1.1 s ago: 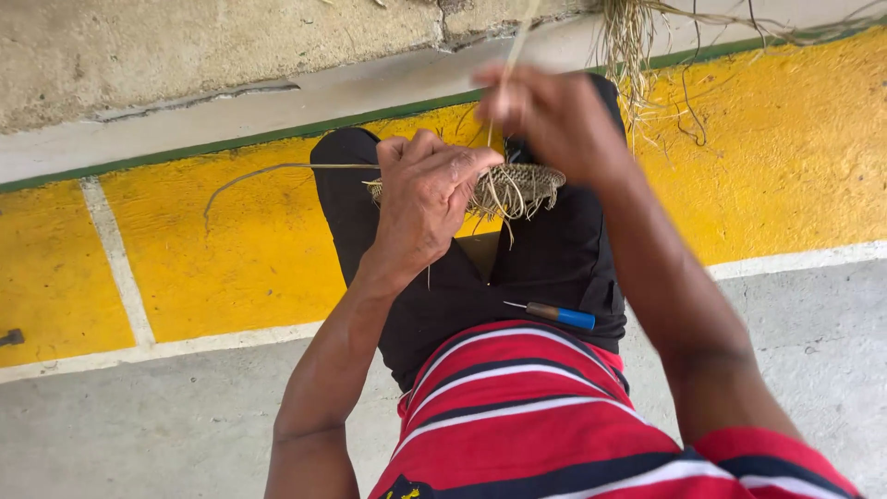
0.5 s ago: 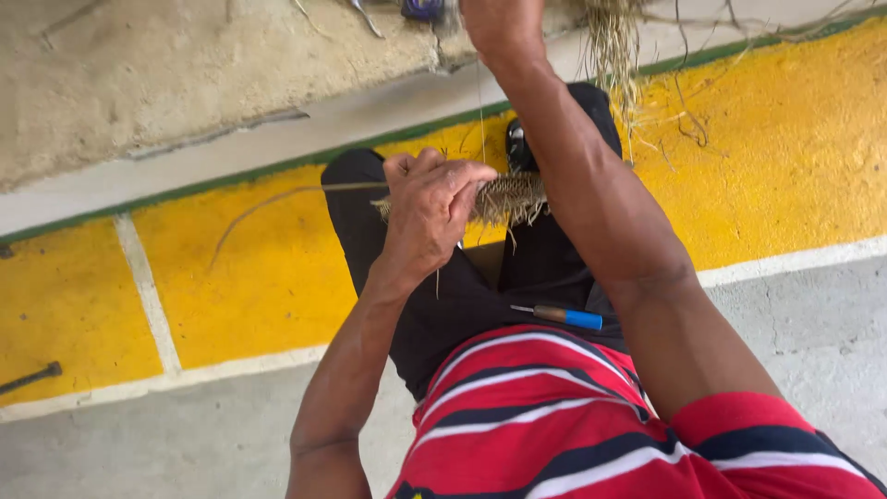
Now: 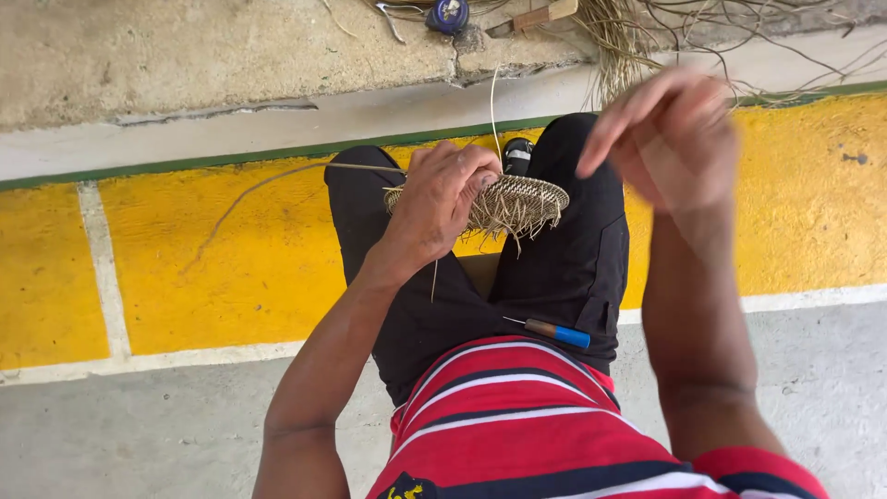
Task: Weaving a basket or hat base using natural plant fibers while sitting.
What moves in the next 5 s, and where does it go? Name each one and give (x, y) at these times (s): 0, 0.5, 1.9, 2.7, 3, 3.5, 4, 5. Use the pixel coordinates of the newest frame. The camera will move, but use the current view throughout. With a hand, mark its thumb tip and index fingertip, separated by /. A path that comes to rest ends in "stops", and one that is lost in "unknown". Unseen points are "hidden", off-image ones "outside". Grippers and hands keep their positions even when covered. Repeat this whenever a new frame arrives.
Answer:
round woven fiber base: (482, 204) (466, 210) (467, 205) (476, 235) (478, 230) (475, 229) (473, 234) (473, 223)
long pale weaving strand: (493, 104) (467, 110) (503, 133) (663, 328) (633, 289) (625, 260) (550, 346) (527, 269)
left hand: (498, 178)/(495, 171) (495, 167)/(490, 172) (475, 169)/(494, 141) (486, 247)/(481, 235) (486, 255)/(483, 244) (487, 248)/(483, 231) (482, 273)/(444, 252) (486, 217)/(486, 204)
right hand: (671, 105)/(642, 104) (530, 209)/(513, 205) (497, 173)/(500, 166) (503, 236)/(500, 222) (502, 208)/(508, 196) (551, 142)/(561, 120) (513, 275)/(516, 259) (512, 170)/(509, 180)

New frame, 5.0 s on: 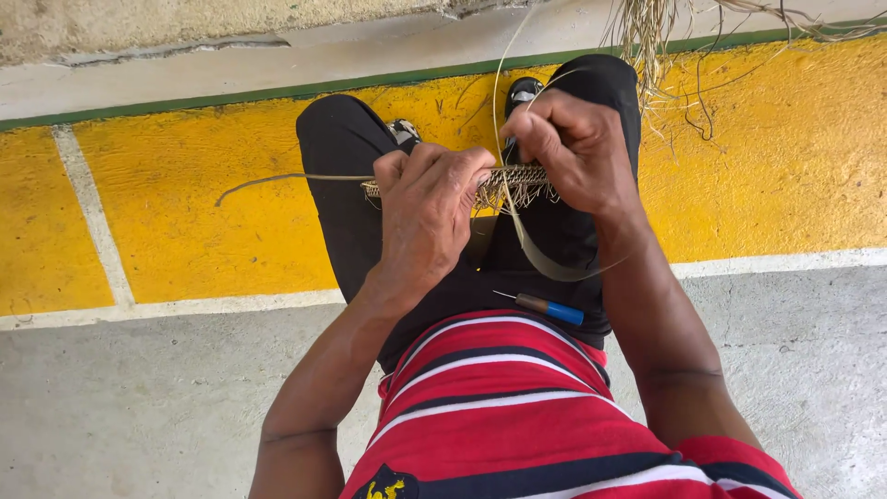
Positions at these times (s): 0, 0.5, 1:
long pale weaving strand: (534, 236) (574, 207) (486, 121)
left hand: (489, 177)/(489, 162) (477, 183)/(507, 153) (481, 178)/(509, 150)
right hand: (522, 119)/(518, 131) (549, 120)/(539, 143) outside

